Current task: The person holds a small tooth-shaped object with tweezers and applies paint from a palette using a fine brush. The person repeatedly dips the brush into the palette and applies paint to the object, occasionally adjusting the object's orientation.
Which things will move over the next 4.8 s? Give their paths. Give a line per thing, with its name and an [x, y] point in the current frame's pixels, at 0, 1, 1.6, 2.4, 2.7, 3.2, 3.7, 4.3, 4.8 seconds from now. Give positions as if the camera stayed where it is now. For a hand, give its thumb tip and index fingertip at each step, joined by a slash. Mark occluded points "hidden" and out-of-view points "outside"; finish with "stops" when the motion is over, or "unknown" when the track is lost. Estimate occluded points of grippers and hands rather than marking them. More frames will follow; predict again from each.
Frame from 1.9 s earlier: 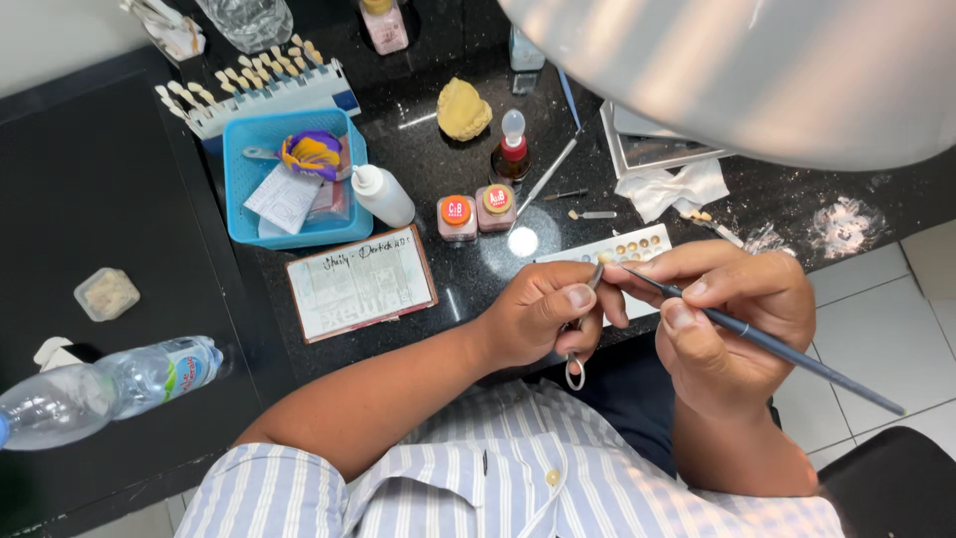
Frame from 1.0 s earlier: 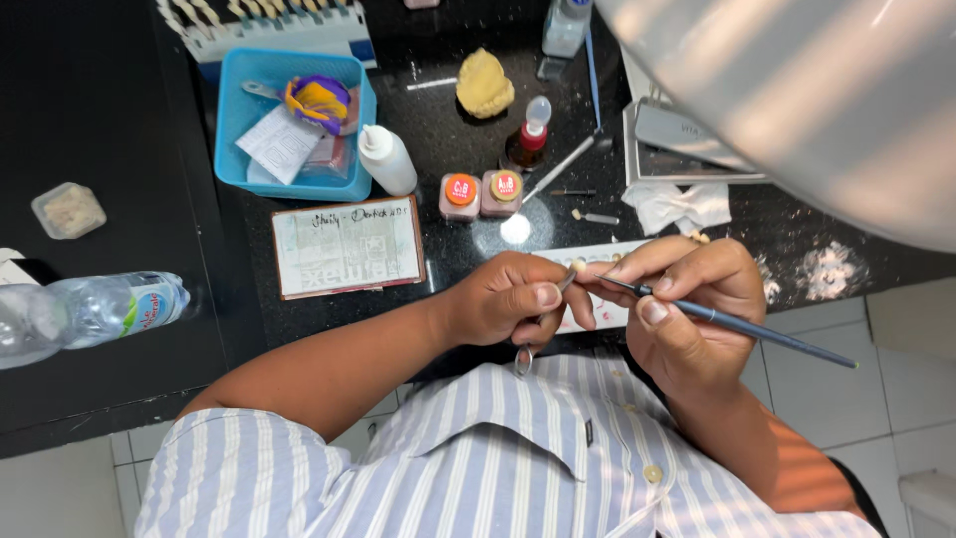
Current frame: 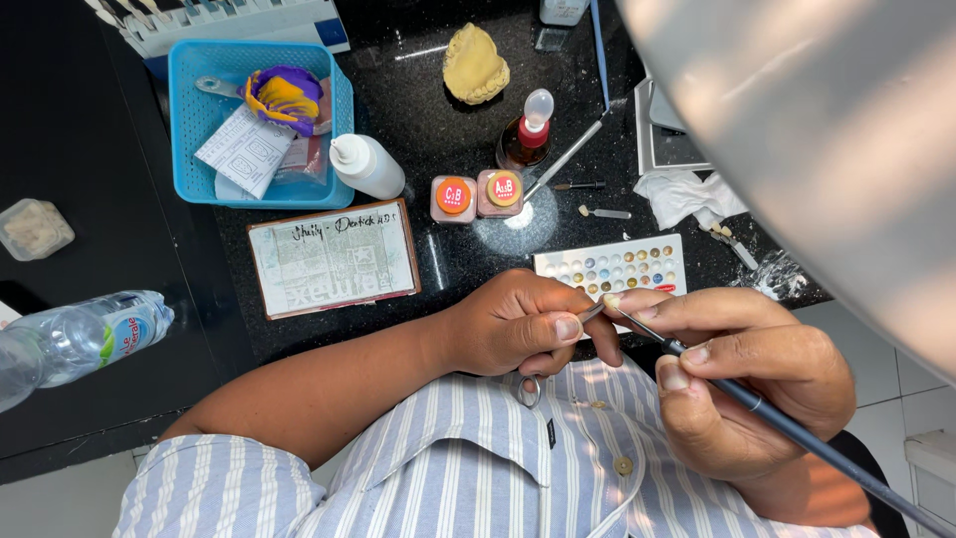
fine blue-handled brush: [777, 420] [778, 447] [762, 426] [690, 334] [688, 327] [688, 334] [776, 376] [769, 323] [761, 323]
metal ring-handled tweezers: [556, 348] [561, 354] [555, 365] [556, 367] [555, 369] [557, 371] [553, 366] [529, 349] [532, 349]
small ivory tooth crown: [611, 300] [624, 307] [602, 306] [604, 312] [607, 317] [610, 326] [598, 315] [543, 279] [547, 281]
left hand: [579, 321]/[612, 357] [587, 330]/[618, 359] [572, 335]/[598, 379] [574, 336]/[587, 384] [577, 340]/[592, 386] [574, 346]/[608, 369] [567, 341]/[580, 383] [534, 317]/[546, 354] [537, 319]/[549, 358]
right hand: [674, 366]/[708, 349] [667, 383]/[704, 363] [670, 373]/[689, 330] [659, 313]/[697, 305] [663, 317]/[694, 305] [663, 326]/[695, 314] [732, 325]/[741, 305] [719, 310]/[719, 310] [713, 309]/[713, 306]

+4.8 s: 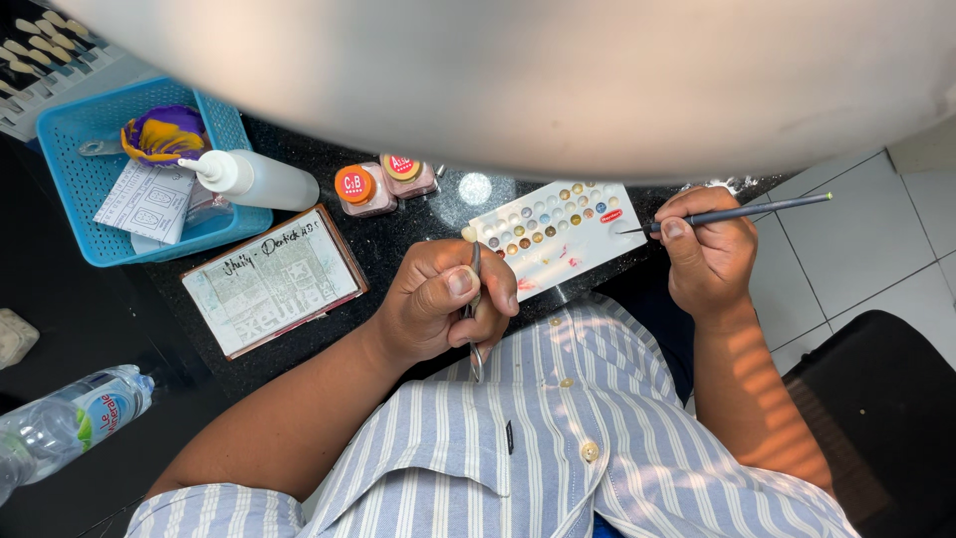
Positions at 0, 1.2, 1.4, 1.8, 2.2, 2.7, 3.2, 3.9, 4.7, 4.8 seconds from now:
fine blue-handled brush: [724, 215] [817, 234] [805, 232] [802, 227] [798, 220] [791, 209] [715, 316] [703, 327] [711, 344] [708, 341]
metal ring-handled tweezers: [474, 306] [489, 314] [485, 318] [486, 317] [489, 319] [497, 314] [502, 326] stops
small ivory tooth crown: [469, 233] [500, 249] [495, 255] [496, 255] [501, 257] [517, 243] [533, 263] [537, 271] stops
left hand: [466, 274]/[498, 312] [490, 284]/[539, 309] [487, 288]/[534, 312] [487, 287]/[534, 312] [489, 289]/[533, 315] [500, 277]/[549, 303] [509, 292]/[565, 311] [508, 295]/[563, 318] [510, 295]/[560, 326] [509, 294]/[560, 325]
right hand: [672, 217]/[673, 214] [719, 182]/[732, 164] [683, 189]/[702, 166] [677, 192]/[701, 163] [674, 189]/[695, 166] [719, 210]/[726, 200] [596, 306]/[630, 275] [587, 315]/[623, 285] [583, 323]/[618, 292] [583, 323]/[616, 292]

